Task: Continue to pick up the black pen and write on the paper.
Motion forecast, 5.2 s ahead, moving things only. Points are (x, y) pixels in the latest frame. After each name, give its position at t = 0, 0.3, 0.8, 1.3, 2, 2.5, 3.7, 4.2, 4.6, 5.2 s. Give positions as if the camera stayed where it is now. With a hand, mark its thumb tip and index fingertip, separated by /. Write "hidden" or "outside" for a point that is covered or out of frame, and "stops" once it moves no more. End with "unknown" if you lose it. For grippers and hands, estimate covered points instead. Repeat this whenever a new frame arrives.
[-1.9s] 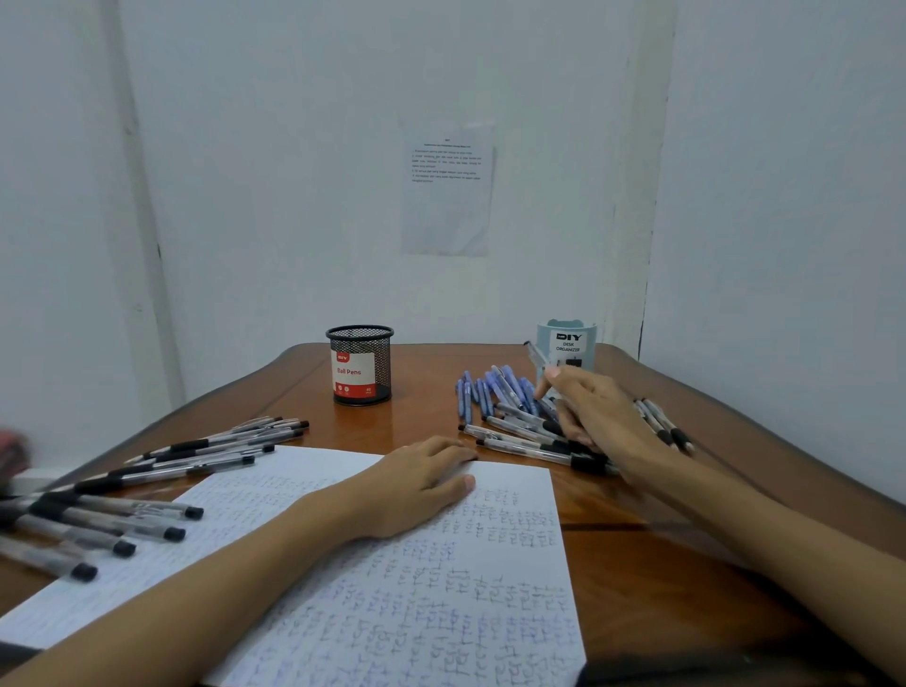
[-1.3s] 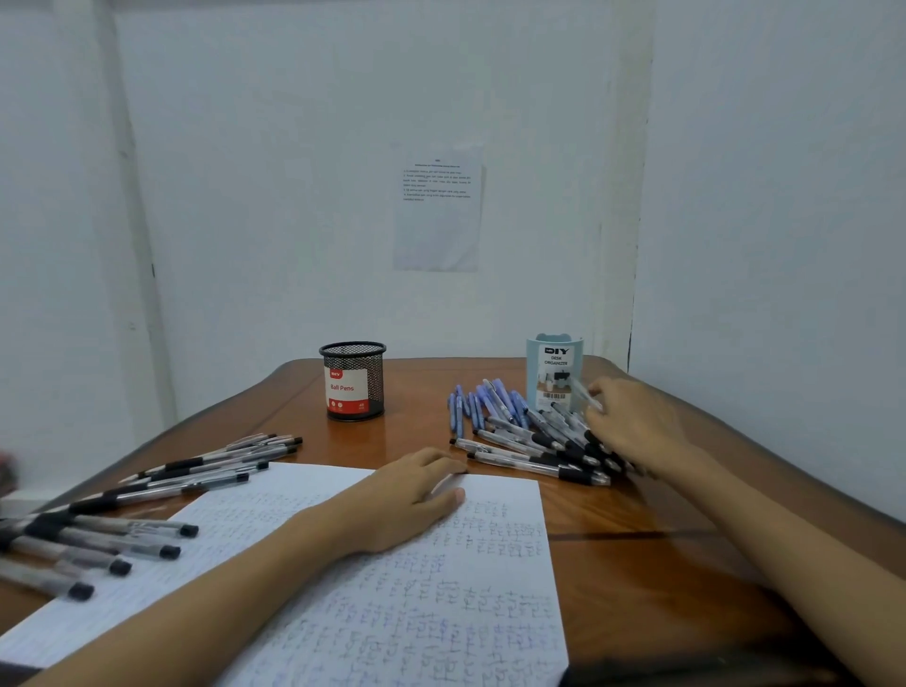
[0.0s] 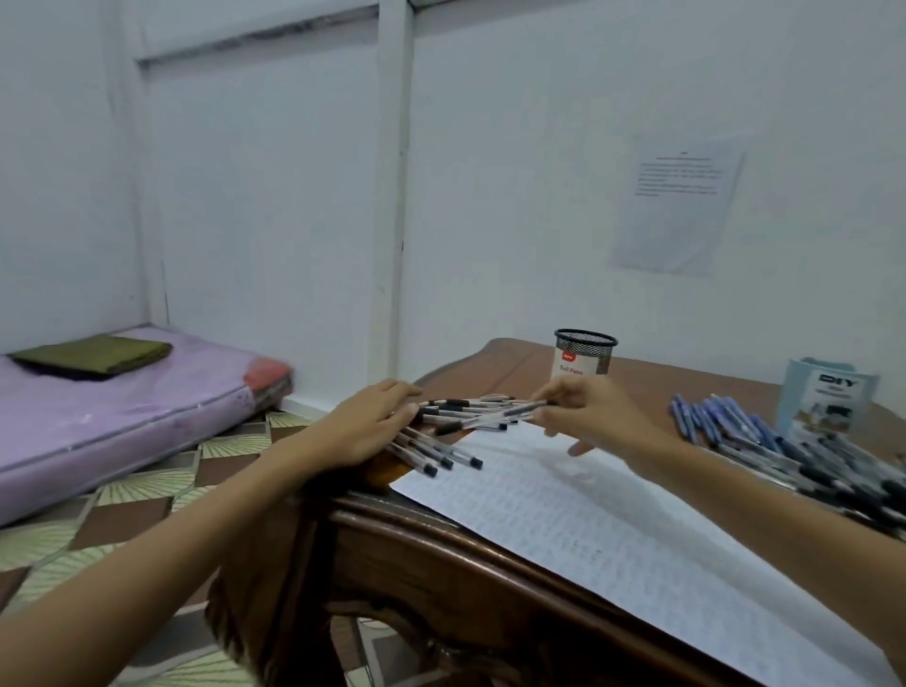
clear pen with black grip: (490, 418) (743, 433) (827, 484) (888, 460) (848, 456) (837, 459) (839, 457) (866, 449) (846, 475) outside
left hand: (418, 402)/(426, 388) (555, 414)/(562, 402) (735, 486)/(733, 468) (723, 491)/(721, 468) stops
right hand: (534, 411)/(530, 404) (760, 368)/(743, 376) (811, 413)/(799, 408) (845, 442)/(831, 418) (750, 463)/(800, 498) (762, 481)/(808, 505) (762, 472)/(804, 500) (807, 419)/(811, 455) (830, 410)/(797, 442) (885, 429)/(872, 397)

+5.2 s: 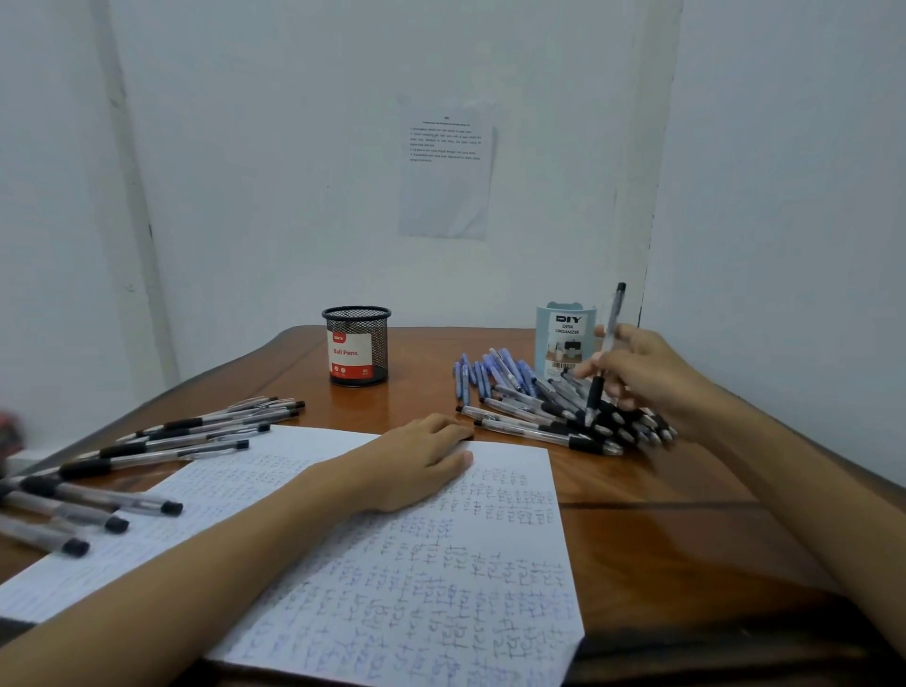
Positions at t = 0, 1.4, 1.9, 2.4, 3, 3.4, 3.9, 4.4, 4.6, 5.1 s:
clear pen with black grip: (147, 458) hidden (147, 439) (476, 385) (556, 374) (544, 400) (556, 399) (557, 396) stops
left hand: (475, 450)/(482, 424) (175, 429)/(192, 410) (66, 473)/(90, 441) (312, 426)/(323, 402) (474, 466)/(472, 429) stops
right hand: (590, 357)/(581, 330) (259, 418)/(243, 405) (223, 417)/(221, 417) (471, 332)/(479, 315) (526, 374)/(536, 355) (507, 383)/(487, 408) (504, 424)/(537, 440) (512, 421)/(535, 439) (514, 420)/(537, 438) (517, 413)/(540, 432)

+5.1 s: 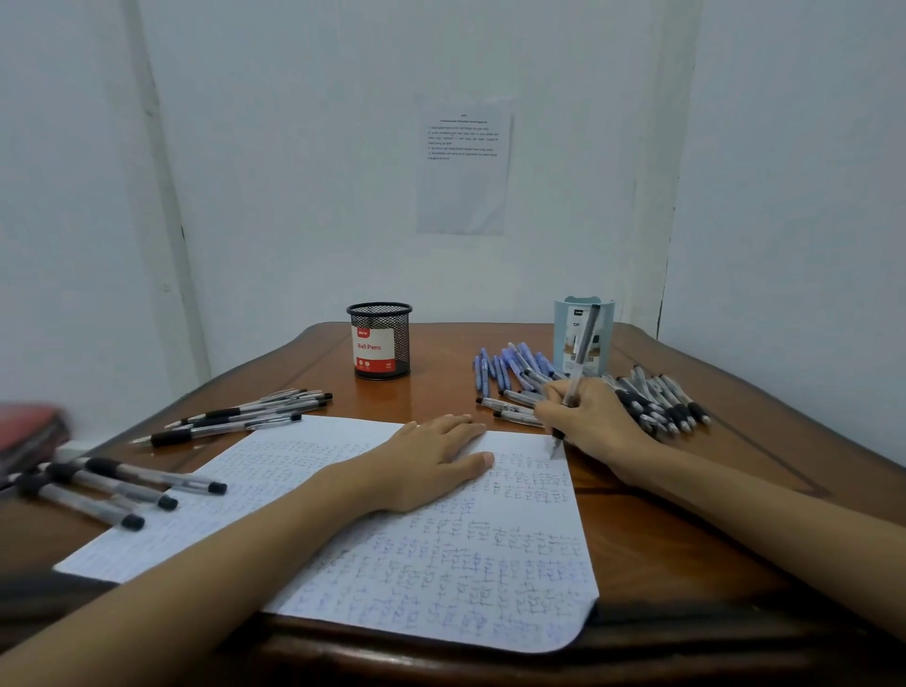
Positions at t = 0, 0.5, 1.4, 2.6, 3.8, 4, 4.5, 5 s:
clear pen with black grip: (575, 380) (605, 362) (609, 362) hidden hidden hidden hidden hidden
clear pen with black grip: (217, 429) (217, 429) (217, 429) hidden (446, 360) (544, 392) (583, 373) (548, 387)
sheet of paper with handwriting: (388, 513) (388, 513) (388, 513) (388, 513) (388, 513) (388, 513) (387, 513) (350, 517)
left hand: (493, 453)/(492, 419) (492, 453)/(491, 418) (493, 452)/(493, 420) (282, 396)/(289, 380) (302, 418)/(302, 404) (397, 417)/(398, 395) (517, 462)/(513, 422) (475, 460)/(489, 423)
right hand: (535, 404)/(558, 421) (569, 327)/(561, 394) (584, 341)/(581, 350) (345, 390)/(334, 390) (454, 312)/(448, 314) (540, 340)/(539, 321) (569, 337)/(579, 308) (537, 367)/(507, 374)

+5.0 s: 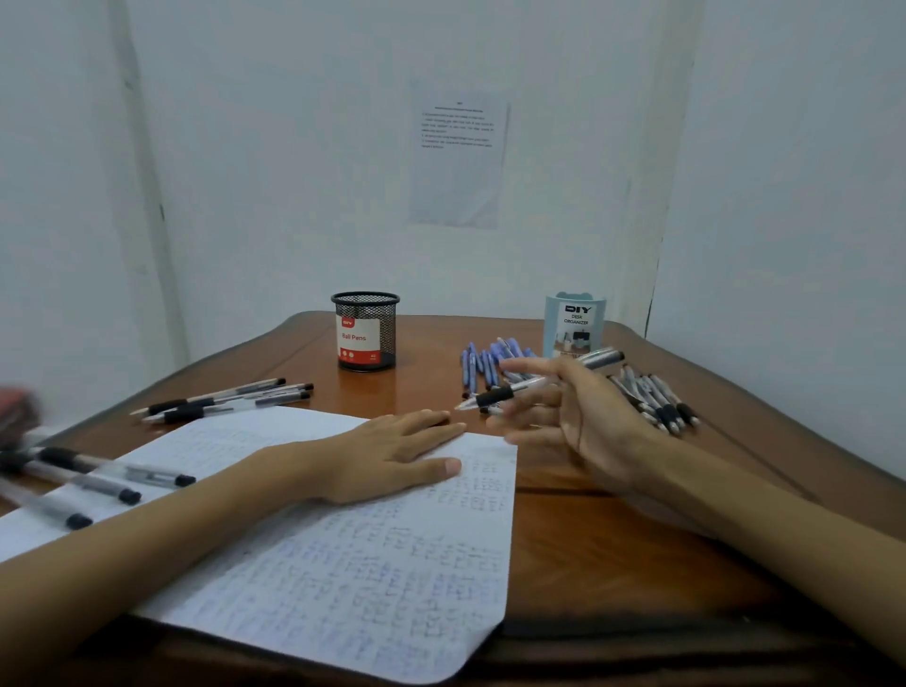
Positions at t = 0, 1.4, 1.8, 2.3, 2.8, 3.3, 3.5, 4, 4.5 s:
clear pen with black grip: (538, 384) (521, 382) (523, 381) (523, 374) (529, 377) (523, 411) (515, 404) hidden hidden
left hand: (459, 458)/(475, 419) (451, 451)/(466, 417) (451, 449)/(466, 416) (450, 450)/(466, 417) (450, 450)/(465, 417) (452, 449)/(467, 416) (451, 449)/(466, 416) (455, 434)/(463, 413) (257, 413)/(275, 391)
right hand: (526, 363)/(496, 369) (467, 406)/(504, 427) (474, 405)/(505, 424) (479, 403)/(505, 418) (497, 345)/(500, 403) (487, 364)/(466, 394) (482, 371)/(460, 400) (544, 355)/(565, 375) (335, 370)/(328, 362)

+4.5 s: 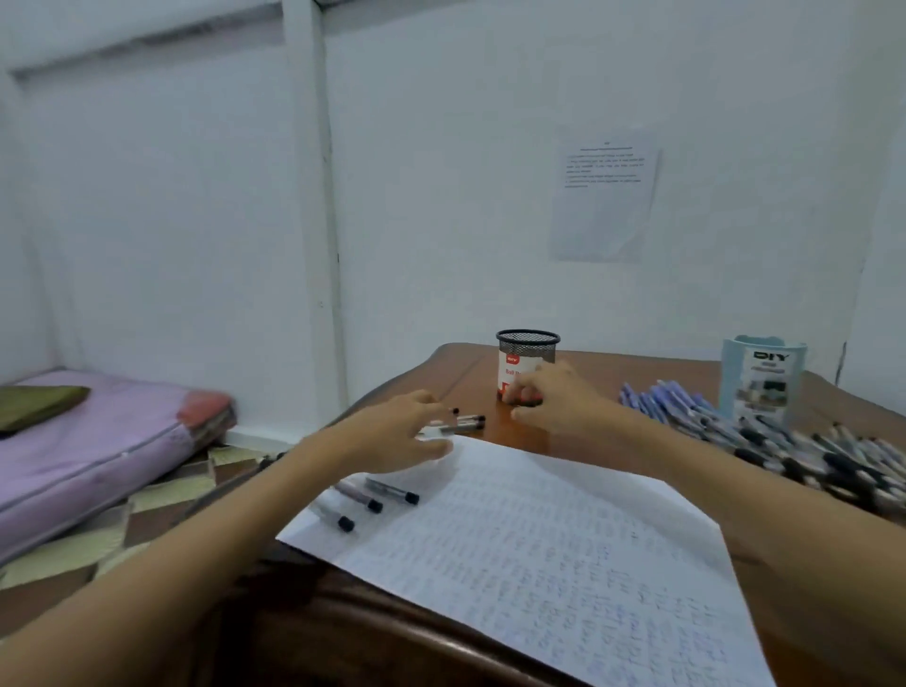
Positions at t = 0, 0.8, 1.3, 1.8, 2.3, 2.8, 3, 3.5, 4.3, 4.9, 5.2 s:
clear pen with black grip: (440, 433) (457, 434) (721, 402) (756, 454) (775, 431) (751, 433) (745, 436) (742, 434) (746, 433) (787, 427) (761, 445)
sheet of paper with handwriting: (538, 545) (545, 557) (537, 559) (497, 525) (501, 527) (494, 529) stops
left hand: (454, 441)/(462, 422) (395, 432)/(403, 404) (630, 502)/(616, 458) (634, 487)/(644, 456) (657, 513)/(654, 462) (651, 502)/(652, 464) (649, 501)/(655, 461) (650, 502)/(653, 463) (649, 501)/(652, 463) stops
right hand: (512, 405)/(502, 398) (502, 428)/(495, 425) (733, 350)/(721, 339) (726, 386)/(721, 373) (701, 410)/(732, 413) (655, 438)/(698, 474) (647, 451)/(697, 482) (657, 450)/(695, 480) (659, 447)/(696, 475) (687, 405)/(690, 466) (706, 387)/(687, 395)

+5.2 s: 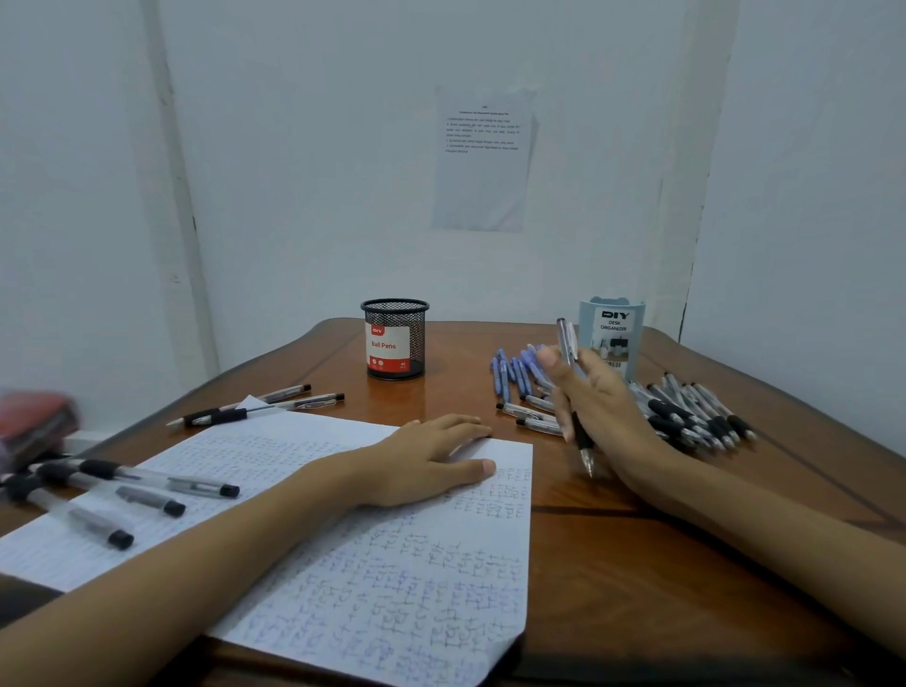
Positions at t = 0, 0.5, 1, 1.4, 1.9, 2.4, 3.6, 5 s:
clear pen with black grip: (575, 398) (554, 417) (639, 383) hidden hidden hidden hidden hidden
clear pen with black grip: (269, 409) (269, 409) (269, 409) (269, 409) (269, 409) (293, 379) (517, 368) (456, 352)
sheet of paper with handwriting: (334, 516) (334, 516) (334, 516) (334, 516) (330, 509) (379, 487) (447, 533) (578, 567)
clear pen with black grip: (154, 479) (154, 479) (154, 479) (154, 479) (154, 479) (180, 486) (264, 472) (264, 472)
clear pen with black grip: (109, 489) (109, 489) (109, 489) (109, 489) (109, 489) (134, 501) (116, 477) (116, 477)
clear pen with black grip: (68, 513) (68, 513) (68, 513) (68, 513) (68, 513) (83, 526) (83, 492) (83, 492)
left hand: (498, 460)/(500, 424) (497, 460)/(501, 426) (497, 458)/(500, 424) (487, 440)/(493, 407) (276, 391)/(276, 368) (259, 430)/(276, 385) (451, 413)/(468, 382) (397, 496)/(422, 448)
right hand: (542, 345)/(530, 355) (521, 373)/(513, 404) (616, 360)/(615, 335) (586, 351)/(585, 348) (364, 376)/(351, 349) (337, 368)/(335, 366) (511, 316)/(514, 286) (407, 329)/(408, 301)

